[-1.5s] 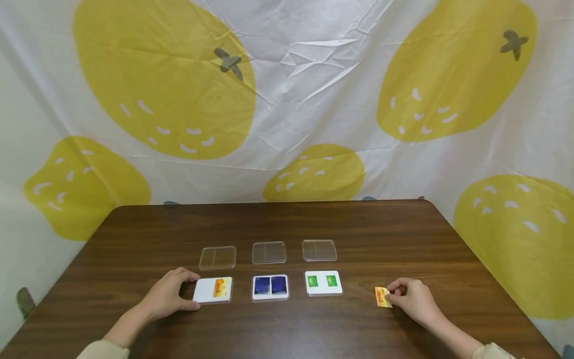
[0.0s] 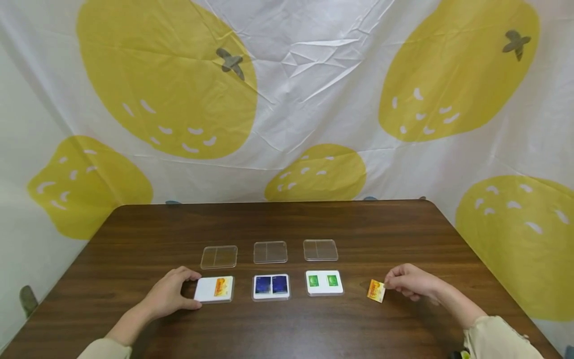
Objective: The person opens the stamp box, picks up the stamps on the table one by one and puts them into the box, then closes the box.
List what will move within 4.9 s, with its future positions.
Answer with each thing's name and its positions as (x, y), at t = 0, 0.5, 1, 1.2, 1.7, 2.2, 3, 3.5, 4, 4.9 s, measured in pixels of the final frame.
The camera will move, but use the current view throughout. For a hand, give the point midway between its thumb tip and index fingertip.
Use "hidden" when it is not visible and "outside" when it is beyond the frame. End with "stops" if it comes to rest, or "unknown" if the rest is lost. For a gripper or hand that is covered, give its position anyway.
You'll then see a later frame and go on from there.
orange and yellow stamp: (376, 290) (351, 283) (308, 277) (289, 278) (234, 280) (205, 286) stops
right hand: (383, 280) (360, 273) (318, 267) (299, 267) (249, 269) (221, 275) (224, 275) (222, 272) (237, 249) (236, 251)

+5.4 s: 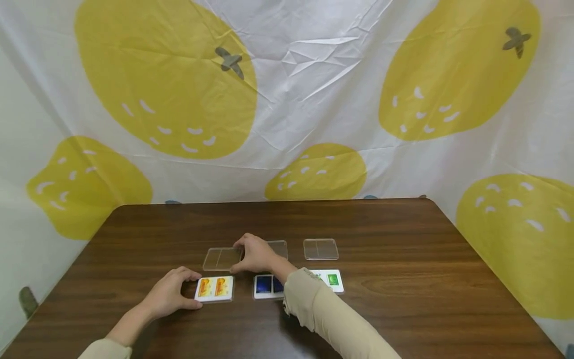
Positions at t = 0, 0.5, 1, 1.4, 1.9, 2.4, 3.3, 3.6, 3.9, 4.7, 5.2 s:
clear plastic lid: (222, 259) (216, 286) (213, 289) (213, 289) (214, 291) (206, 294) stops
clear plastic lid: (276, 248) (276, 248) (276, 248) (276, 248) (276, 248) (276, 248) (271, 252) (269, 257) (271, 257) (271, 286) (271, 289)
left hand: (211, 285) (211, 286) (211, 285) (211, 285) (213, 282) (248, 277) (263, 282) stops
right hand: (238, 256) (234, 279) (233, 284) (232, 284) (233, 276) (276, 246) (285, 247) (285, 250) (288, 253) (289, 279) (287, 280)

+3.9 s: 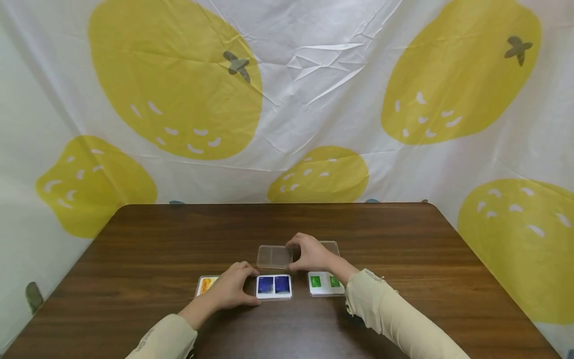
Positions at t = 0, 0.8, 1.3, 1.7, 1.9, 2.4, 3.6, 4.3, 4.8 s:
clear plastic lid: (274, 257) (274, 285) (275, 287) (274, 287) (274, 287) (267, 283) stops
clear plastic lid: (329, 247) (329, 247) (329, 247) (329, 247) (329, 247) (329, 247) (324, 251) (326, 260) (334, 274)
left hand: (265, 282) (264, 282) (266, 283) (266, 282) (266, 282) (278, 275) (315, 281) stops
right hand: (290, 254) (291, 280) (290, 281) (290, 281) (290, 281) (308, 262) (334, 247) (337, 257) (344, 270)

